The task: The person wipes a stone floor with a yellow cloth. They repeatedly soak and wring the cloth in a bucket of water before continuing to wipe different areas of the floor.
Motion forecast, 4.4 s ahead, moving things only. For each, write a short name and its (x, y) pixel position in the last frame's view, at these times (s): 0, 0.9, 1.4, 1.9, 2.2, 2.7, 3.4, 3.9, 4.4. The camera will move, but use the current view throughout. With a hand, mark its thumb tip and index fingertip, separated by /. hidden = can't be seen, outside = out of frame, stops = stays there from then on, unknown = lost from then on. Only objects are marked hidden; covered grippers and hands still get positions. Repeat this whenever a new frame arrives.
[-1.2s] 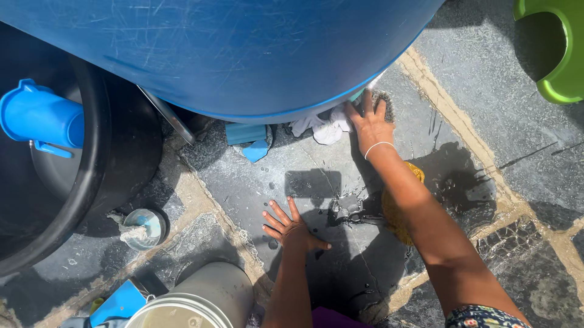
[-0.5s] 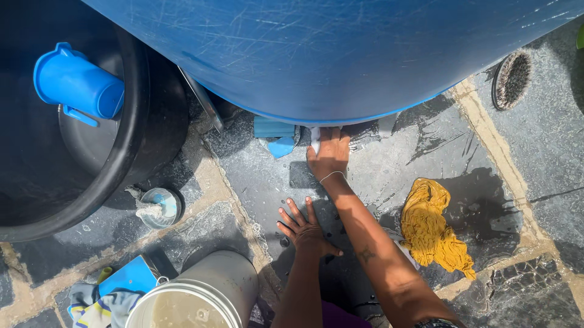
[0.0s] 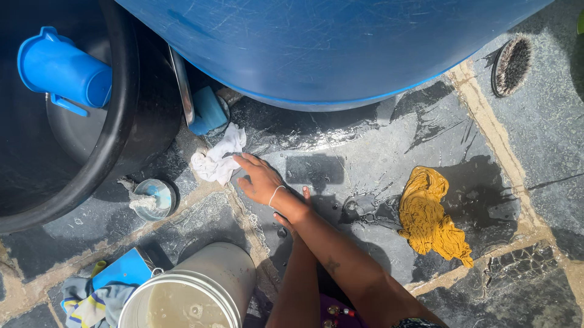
yellow cloth: (431, 217) (434, 108) (286, 157) (533, 193) (508, 275) (332, 257) (328, 206) (291, 313) (493, 289)
crumpled white cloth: (218, 157) (224, 170) stops
left hand: (328, 224)/(302, 190) (335, 244)/(295, 192) (338, 240)/(302, 191) (335, 258)/(292, 197) (327, 253)/(303, 204) (255, 314)/(213, 273) (252, 315)/(228, 283) (242, 298)/(224, 267) (248, 292)/(219, 267)
right hand: (240, 180)/(236, 156) (381, 96)/(382, 81) (268, 179)/(266, 152) (510, 213)/(534, 197) (467, 273)/(494, 262) (339, 268)/(335, 246) (302, 214)/(309, 189) outside/(276, 324) (477, 310)/(491, 292)

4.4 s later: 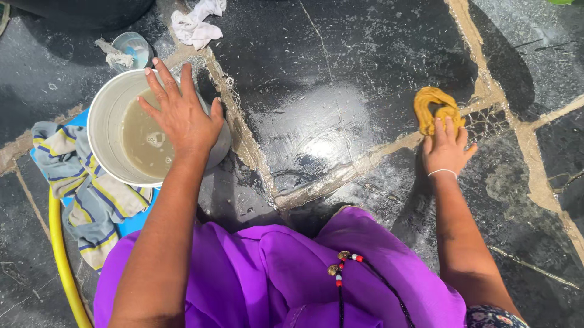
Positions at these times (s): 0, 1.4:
yellow cloth: (437, 111) (294, 162)
left hand: (217, 105)/(185, 66) (282, 256)/(298, 239)
right hand: (427, 139)/(436, 120) (295, 149)/(290, 130)

